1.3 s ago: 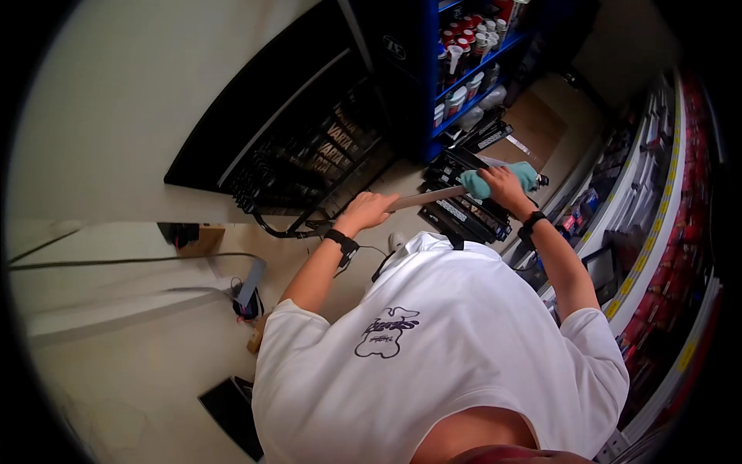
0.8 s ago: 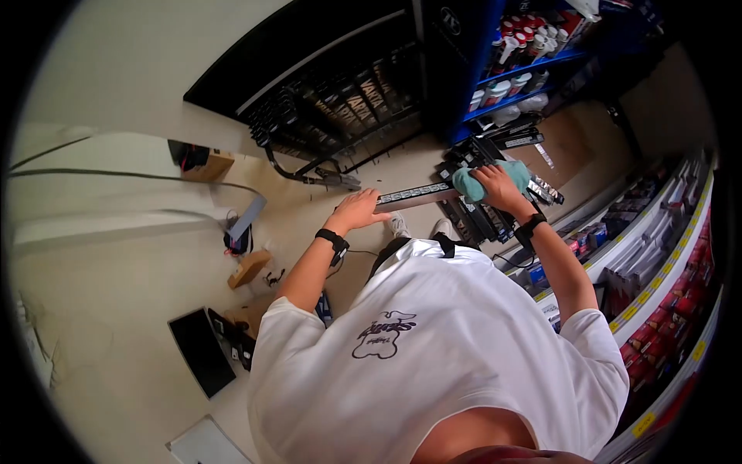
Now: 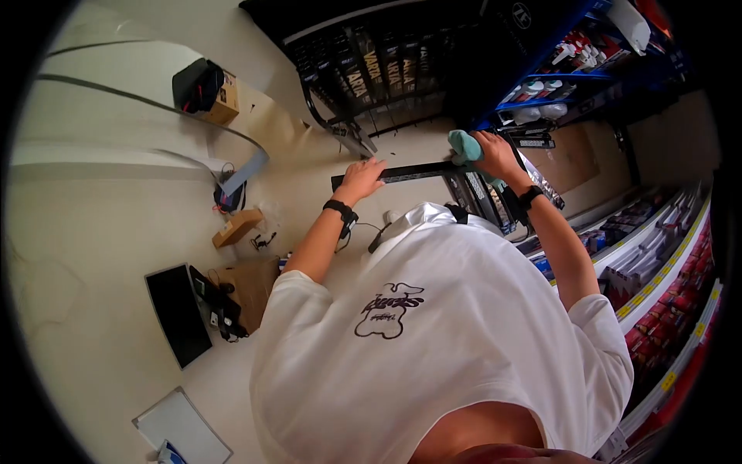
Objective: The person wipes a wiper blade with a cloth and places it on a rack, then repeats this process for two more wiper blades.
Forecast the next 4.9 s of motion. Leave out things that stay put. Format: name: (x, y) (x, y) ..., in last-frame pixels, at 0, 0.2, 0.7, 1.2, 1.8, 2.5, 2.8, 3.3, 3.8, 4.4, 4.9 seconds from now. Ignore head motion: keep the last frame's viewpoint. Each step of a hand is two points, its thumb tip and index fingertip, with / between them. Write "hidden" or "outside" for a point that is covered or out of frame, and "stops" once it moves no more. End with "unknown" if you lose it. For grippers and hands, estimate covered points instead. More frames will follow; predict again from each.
long black VARTA wiper blade box: (422, 171) (408, 172) (384, 177) (371, 184) (371, 194) (365, 208) (364, 213) (366, 217) (361, 209) (358, 190) (363, 180)
teal cleaning cloth: (467, 148) (431, 154) (417, 159) (437, 117) (440, 104) stops
left hand: (384, 179)/(383, 162) (381, 181)/(381, 166) (365, 190)/(361, 179) (340, 218)/(333, 212) (347, 225)/(341, 220) (345, 240)/(339, 237) (346, 244)/(339, 241) (347, 248)/(340, 245) (340, 241)/(334, 236) (337, 235)/(325, 216) (361, 197)/(355, 181)
right hand: (472, 153)/(470, 129) (436, 162)/(429, 135) (419, 164)/(402, 149) (456, 113)/(438, 96) (437, 118)/(427, 99) (385, 116)/(369, 118) (383, 115)/(368, 119) (381, 112)/(365, 111) (390, 145)/(390, 141) (386, 130)/(385, 115) (365, 162)/(362, 149)

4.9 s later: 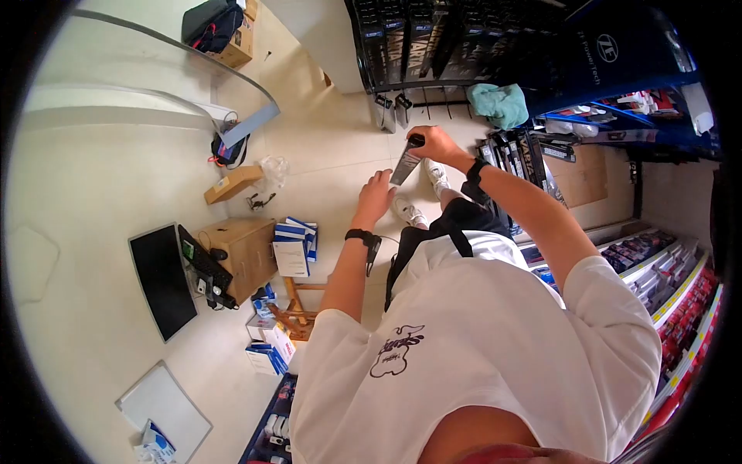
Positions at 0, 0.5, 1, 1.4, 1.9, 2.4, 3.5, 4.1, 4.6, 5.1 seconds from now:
long black VARTA wiper blade box: (402, 168) (405, 148) (403, 135) (404, 131) (404, 123) (405, 120) (404, 120) (403, 108) (405, 102) (419, 113)
left hand: (396, 186)/(392, 167) (399, 152)/(396, 142) (404, 137)/(395, 133) (398, 138)/(391, 126) (401, 138)/(394, 119) (403, 138)/(393, 119) (403, 136)/(394, 116) (403, 124)/(398, 107) (403, 124)/(402, 106) (417, 146)/(422, 142)
right hand: (410, 150)/(408, 134) (407, 149)/(403, 136) (414, 131)/(413, 131) (417, 133)/(416, 134) (416, 120)/(418, 121) (419, 104)/(418, 102) (415, 119)/(412, 114) (418, 110)/(418, 109) (427, 109)/(427, 105) (495, 158)/(497, 160)

